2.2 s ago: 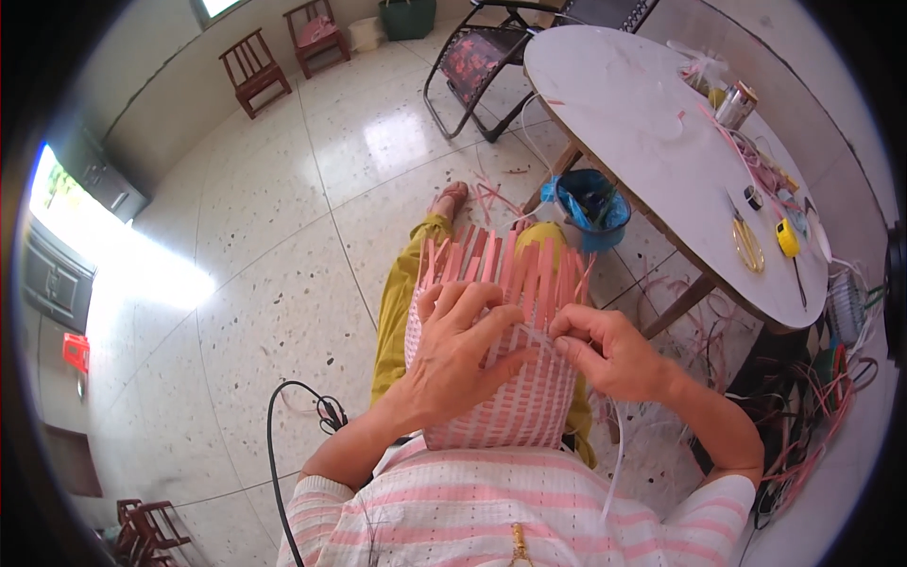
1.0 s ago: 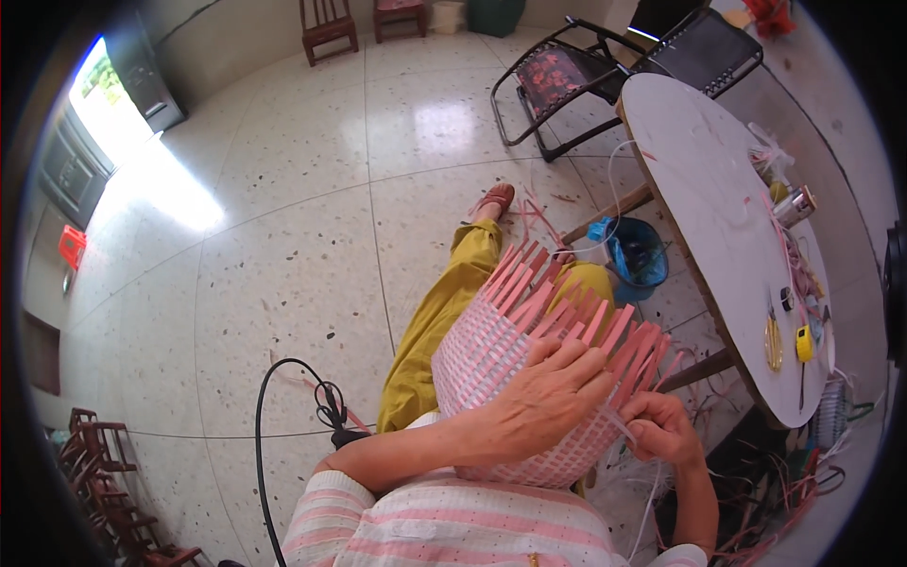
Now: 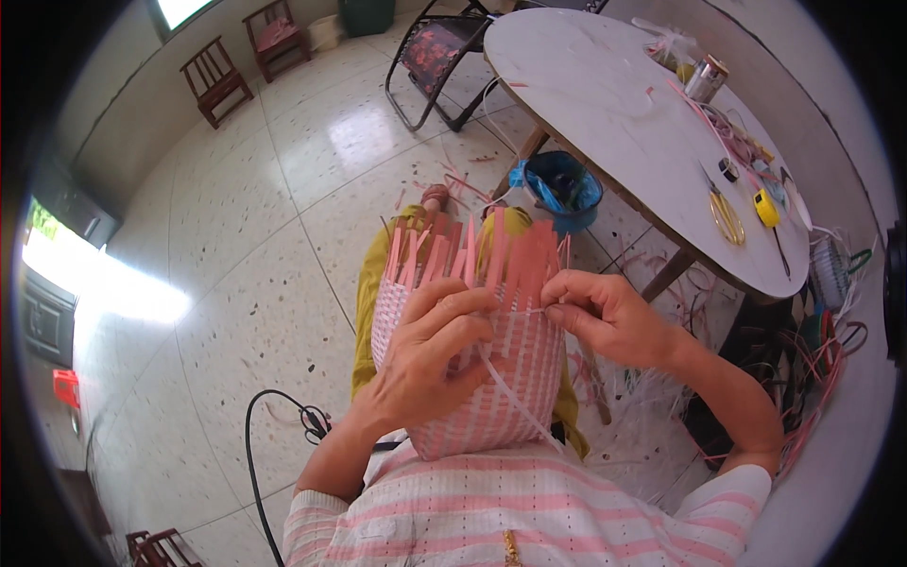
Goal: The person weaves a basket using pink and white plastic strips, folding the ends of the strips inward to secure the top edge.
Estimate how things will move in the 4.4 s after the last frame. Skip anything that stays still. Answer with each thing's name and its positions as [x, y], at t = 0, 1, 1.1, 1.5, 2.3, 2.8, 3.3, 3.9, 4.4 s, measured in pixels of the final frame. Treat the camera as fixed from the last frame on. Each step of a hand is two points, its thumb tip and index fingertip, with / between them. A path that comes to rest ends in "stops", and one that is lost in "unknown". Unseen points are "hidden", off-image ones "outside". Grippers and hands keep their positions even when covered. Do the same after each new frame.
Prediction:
white plastic strip: [536, 310] [527, 300] [537, 301] [556, 271] [556, 250] [578, 343] [551, 301] [552, 295] [526, 285]
left hand: [482, 362]/[485, 337] [478, 367]/[481, 337] [475, 367]/[480, 336] [478, 366]/[487, 337] [474, 366]/[482, 334] [494, 375]/[499, 322] [515, 364]/[519, 305] [516, 356]/[528, 309] [514, 361]/[520, 315]
right hand: [552, 315]/[549, 314] [554, 287]/[556, 287] [556, 304]/[554, 303] [578, 259]/[578, 260] [581, 254]/[577, 258] [599, 346]/[603, 356] [572, 294]/[575, 296] [567, 297]/[566, 286] [534, 279]/[530, 274]

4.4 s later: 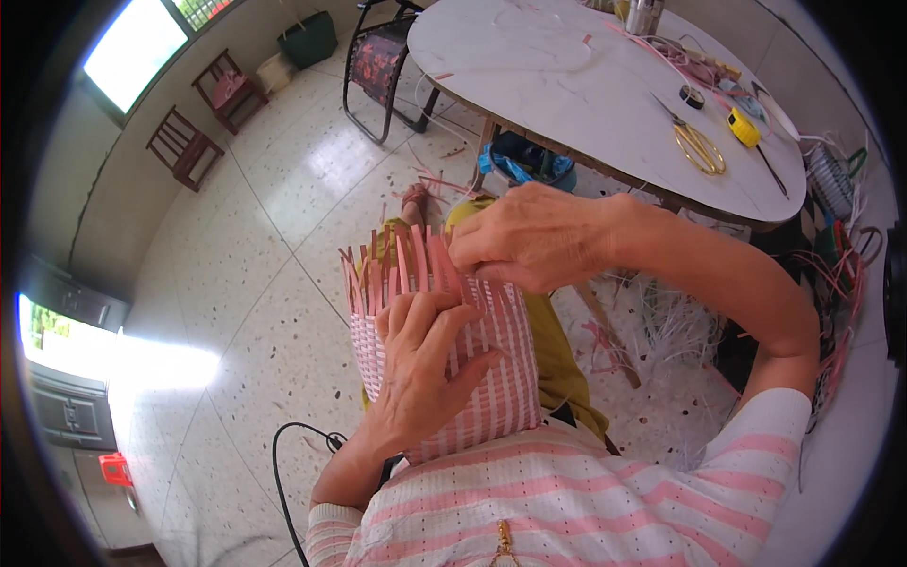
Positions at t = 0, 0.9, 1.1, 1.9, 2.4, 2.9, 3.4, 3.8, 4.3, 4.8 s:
pink and white woven basket: [448, 346] [444, 343] [437, 351] [433, 356] [425, 357] [423, 356] [429, 353] stops
white plastic strip: [476, 281] [520, 301] [497, 304] [452, 302] [454, 310] [473, 304] [497, 314] [497, 319] [498, 343] [498, 344]
left hand: [488, 357]/[478, 312] [493, 354]/[485, 300] [490, 357]/[481, 303] [464, 365]/[452, 320] [451, 366]/[435, 330] [433, 355]/[418, 325] [440, 357]/[427, 324] [442, 357]/[426, 324] [450, 355]/[437, 323] [457, 355]/[446, 321]
right hand: [483, 273]/[479, 268] [524, 305]/[521, 308] [507, 310]/[503, 310] [484, 299]/[468, 297] [439, 293]/[434, 279] [448, 263]/[453, 249] [456, 304]/[443, 284] [452, 295]/[459, 287] [455, 299]/[462, 298] [447, 305]/[447, 300]

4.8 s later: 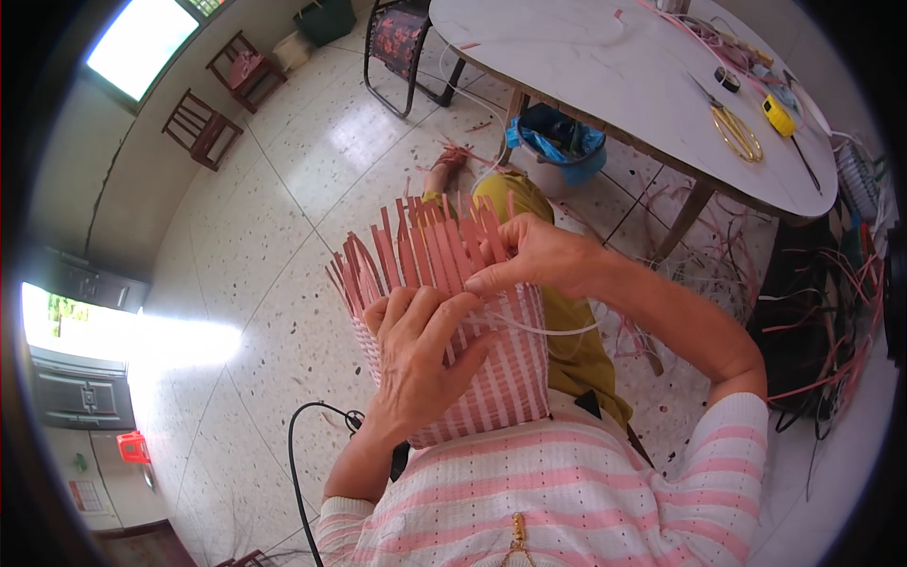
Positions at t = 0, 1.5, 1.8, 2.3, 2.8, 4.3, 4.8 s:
pink and white woven basket: [451, 329] [432, 349] [430, 357] [440, 352] [418, 355] stops
white plastic strip: [527, 329] [505, 316] [515, 322] [480, 300] [486, 300] [486, 290] [510, 265]
left hand: [484, 338]/[474, 303] [482, 358]/[464, 312] [492, 369]/[470, 327] [500, 365]/[480, 322] [444, 362]/[421, 321] [436, 373]/[407, 332] [443, 373]/[417, 331]
right hand: [475, 285]/[474, 280] [526, 317]/[527, 295] [534, 328]/[527, 319] [503, 274]/[490, 263] [507, 297]/[507, 296] [511, 279]/[501, 278] [538, 261]/[530, 265]

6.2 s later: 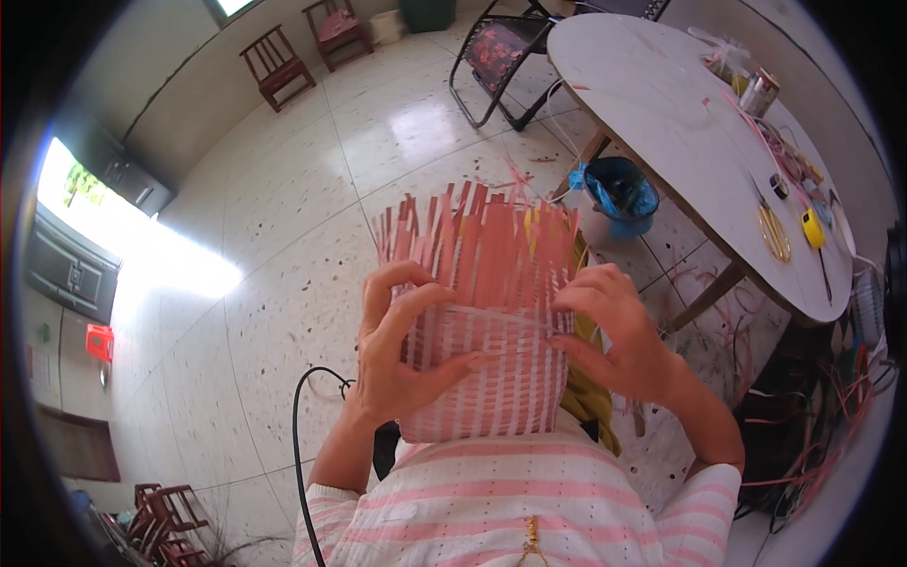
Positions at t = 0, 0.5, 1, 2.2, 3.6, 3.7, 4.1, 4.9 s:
pink and white woven basket: [482, 329] [485, 329] [491, 324] [492, 324] [493, 330] [493, 333] [498, 339] [444, 315]
white plastic strip: [539, 319] [529, 308] [524, 264] [535, 279] [539, 282] [540, 274] [574, 319] [467, 258]
left hand: [483, 362]/[446, 293] [483, 347]/[455, 277] [495, 349]/[485, 286] [487, 351]/[478, 292] [474, 347]/[456, 289] [473, 348]/[453, 289] [467, 351]/[456, 296] [430, 303]/[427, 251]
right hand: [561, 345]/[557, 306] [549, 330]/[541, 324] [554, 246]/[555, 243] [565, 272]/[551, 262] [586, 269]/[591, 272] [590, 267]/[595, 272] [591, 327]/[583, 330] [480, 263]/[473, 270]

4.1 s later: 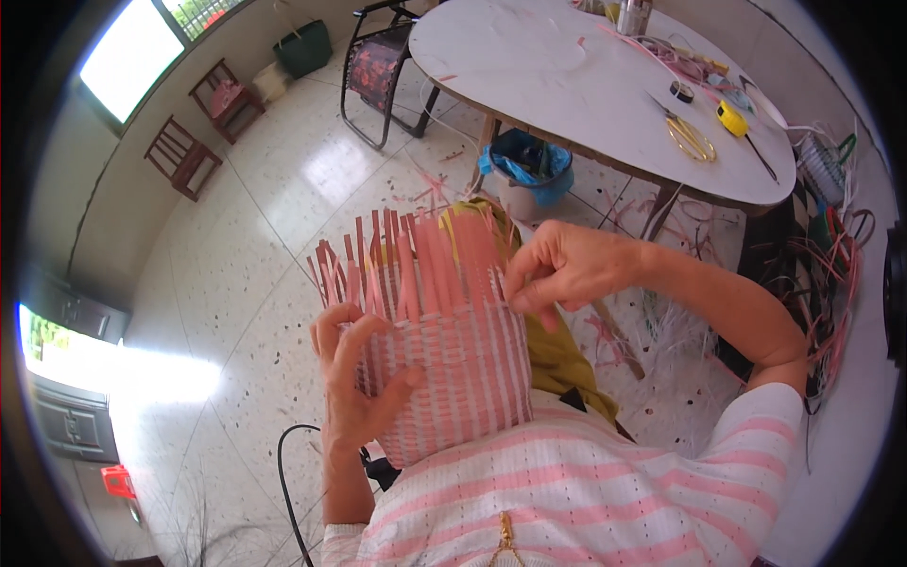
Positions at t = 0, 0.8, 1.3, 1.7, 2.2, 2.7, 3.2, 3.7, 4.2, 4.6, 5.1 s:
pink and white woven basket: [437, 349] [375, 347] [374, 352] [373, 348] [381, 354] [350, 345] [355, 315] [435, 328] [416, 337] [419, 337] [424, 337]
white plastic strip: [499, 303] [375, 287] [395, 294] [376, 289] [422, 303] [407, 250] [339, 216] [447, 289] [481, 268] [433, 291] [433, 278]
left hand: [414, 370]/[381, 324] [358, 340]/[335, 295] [389, 355]/[362, 309] [405, 355]/[375, 311] [408, 363]/[381, 318] [337, 338]/[303, 308] [278, 332]/[261, 304] [389, 333]/[348, 299] [394, 329]/[367, 312] [403, 334]/[383, 311] [420, 334]/[401, 307]
right hand: [518, 305]/[513, 310] [387, 288]/[386, 295] [412, 287]/[412, 286] [397, 260]/[385, 264] [434, 300]/[440, 304] [482, 306]/[483, 297] [471, 250]/[451, 266] [545, 313]/[545, 305] [490, 237]/[489, 250] [438, 284]/[452, 296] [449, 262]/[445, 257]

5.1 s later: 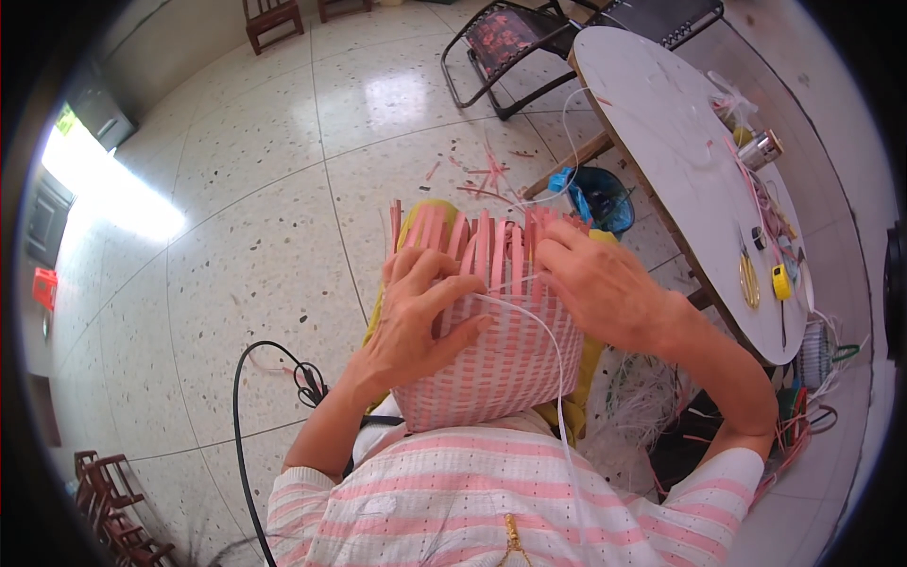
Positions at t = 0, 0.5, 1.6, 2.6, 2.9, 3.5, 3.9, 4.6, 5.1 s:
white plastic strip: [527, 279] [505, 285] [549, 321] [488, 259] [474, 266] [486, 266] [495, 266] [500, 279] [554, 293]
left hand: [479, 323]/[481, 288] [485, 328]/[485, 292] [481, 330]/[488, 301] [473, 330]/[458, 280] [475, 334]/[460, 284] [476, 332]/[461, 272] [475, 331]/[464, 274] [465, 298]/[452, 269] [450, 291]/[418, 236]
right hand: [551, 275]/[551, 268] [532, 267]/[529, 262] [563, 322]/[564, 328] [518, 253]/[504, 241] [491, 253]/[482, 249] [464, 265]/[469, 257] [519, 256]/[521, 261] [508, 279]/[512, 291] [568, 302]/[572, 327]

